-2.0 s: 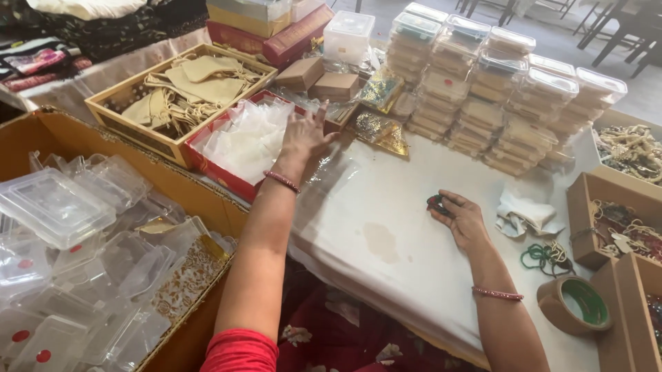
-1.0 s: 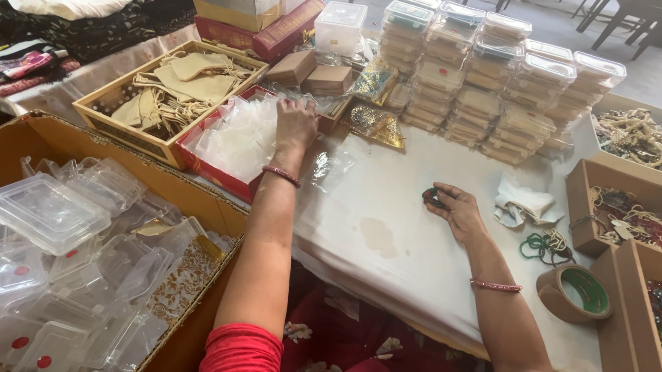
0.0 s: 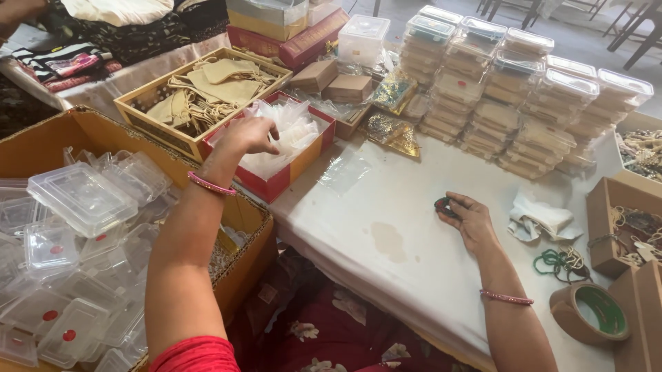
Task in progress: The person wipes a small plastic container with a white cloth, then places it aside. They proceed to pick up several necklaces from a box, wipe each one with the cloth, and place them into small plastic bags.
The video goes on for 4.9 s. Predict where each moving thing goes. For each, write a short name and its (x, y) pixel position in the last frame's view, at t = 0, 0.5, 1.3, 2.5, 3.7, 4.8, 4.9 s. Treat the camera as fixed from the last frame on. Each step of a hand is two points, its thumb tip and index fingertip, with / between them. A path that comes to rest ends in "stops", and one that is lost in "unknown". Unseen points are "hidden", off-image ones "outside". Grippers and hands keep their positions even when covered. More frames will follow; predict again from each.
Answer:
small clear plastic bag: hidden (268, 118) (266, 117) (323, 129) (453, 183) (443, 184) (442, 195)
left hand: (276, 157)/(274, 141) (262, 124)/(268, 118) (254, 120)/(261, 114) (317, 141)/(314, 137) (443, 186)/(446, 184) (435, 186)/(437, 182) (435, 187)/(439, 185)

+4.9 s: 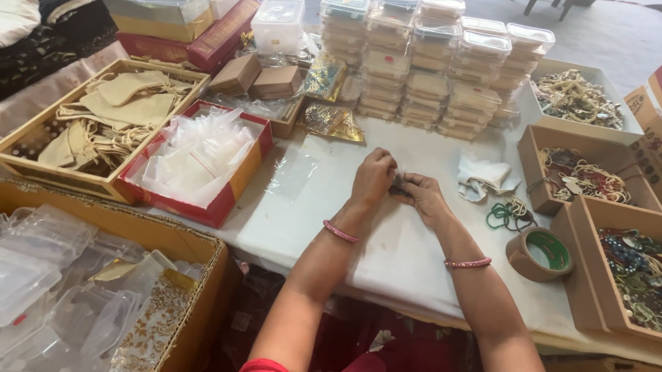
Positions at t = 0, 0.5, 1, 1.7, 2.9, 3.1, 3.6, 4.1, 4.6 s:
dark green bead necklace: (398, 186) (400, 175) (403, 178) (404, 178) hidden hidden (390, 169) (390, 176) (395, 177)
small clear plastic bag: (398, 175) (391, 176) (394, 177) (387, 172) (393, 161) (397, 163) (388, 168) (390, 176) (391, 178)
left hand: (391, 168)/(394, 165) (391, 179)/(394, 172) (396, 183)/(401, 170) (394, 174)/(397, 162) (385, 167)/(395, 162) (388, 167)/(400, 162) (388, 168)/(398, 157) (383, 168)/(394, 152) (404, 199)/(405, 158)
right hand: (401, 181)/(395, 177) (412, 171)/(405, 163) (402, 178)/(404, 174) (398, 179)/(399, 170) (394, 185)/(386, 180) (398, 185)/(389, 177) (394, 182)/(394, 177) (392, 185)/(395, 173) (401, 186)/(399, 179)

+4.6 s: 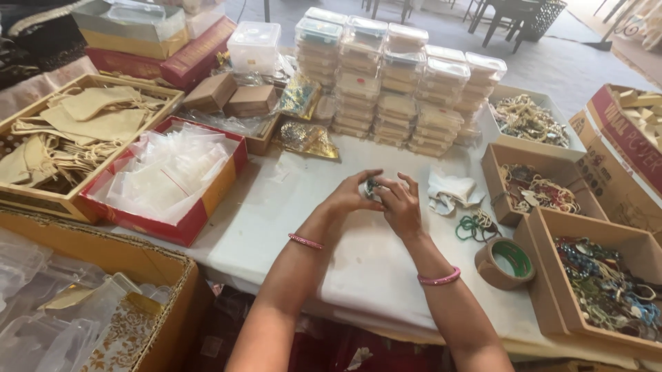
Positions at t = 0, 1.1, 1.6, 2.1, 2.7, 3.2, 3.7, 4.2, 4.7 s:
dark green bead necklace: (372, 188) hidden (396, 204) (382, 194) (372, 195) (374, 193) (376, 192) stops
small clear plastic bag: (369, 189) (367, 175) (393, 204) (380, 191) (371, 194) (374, 193) (376, 192) stops
white cloth: (453, 191) (453, 191) (457, 184) (399, 159) (389, 181) (378, 179) (417, 183) (386, 177) (417, 170)
left hand: (382, 209)/(382, 171) (392, 185)/(360, 148) (376, 186)/(365, 187) (371, 184)/(365, 183) (360, 186)/(356, 185) (362, 188)/(356, 170) (361, 185)/(365, 177) (362, 195)/(365, 160) (361, 193)/(368, 161)
right hand: (379, 196)/(376, 190) (362, 213)/(384, 169) (429, 192)/(440, 174) (400, 179)/(405, 176) (388, 200)/(380, 185) (380, 205)/(366, 196) (417, 193)/(411, 196) (388, 199)/(372, 185) (412, 190)/(405, 174)

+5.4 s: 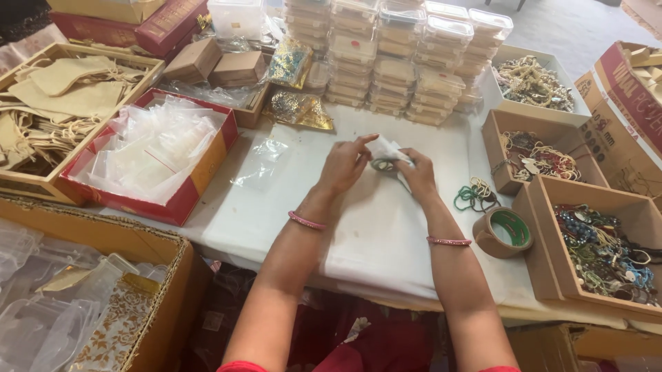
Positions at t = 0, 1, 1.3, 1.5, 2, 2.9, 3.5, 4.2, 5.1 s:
dark green bead necklace: (384, 164) (362, 159) (377, 170) (378, 167) (385, 172) (384, 171) (381, 165) (379, 168) (384, 164)
small clear plastic bag: (384, 165) (362, 159) (378, 170) (379, 168) (385, 178) (384, 180) (382, 169) (379, 168) (384, 164)
white cloth: (389, 151) (411, 155) (439, 162) (451, 166) stops
left hand: (368, 154)/(377, 135) (354, 141)/(362, 127) (371, 179)/(384, 166) (368, 160)/(372, 148) (381, 169)/(373, 168) (369, 177)/(372, 170) (385, 177)/(374, 171) (372, 176)/(374, 157) (379, 164)/(379, 151)
right hand: (396, 162)/(396, 153) (411, 165)/(403, 165) (413, 156)/(423, 135) (387, 163)/(385, 152) (413, 155)/(413, 148) (398, 166)/(403, 154) (392, 173)/(393, 171) (377, 177)/(384, 164) (380, 175)/(380, 157)

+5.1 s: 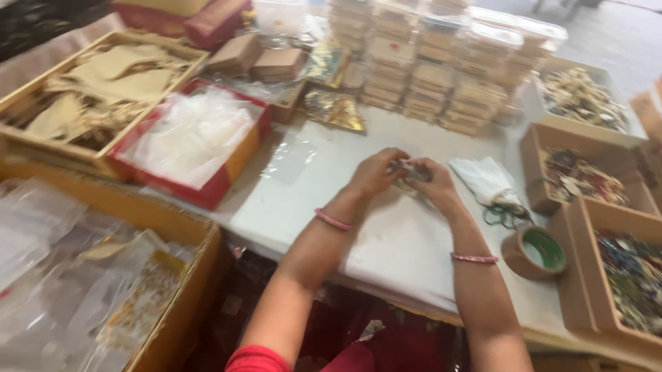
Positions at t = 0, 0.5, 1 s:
left hand: (406, 172)/(407, 159) (220, 69)/(217, 60) (115, 125)/(78, 111)

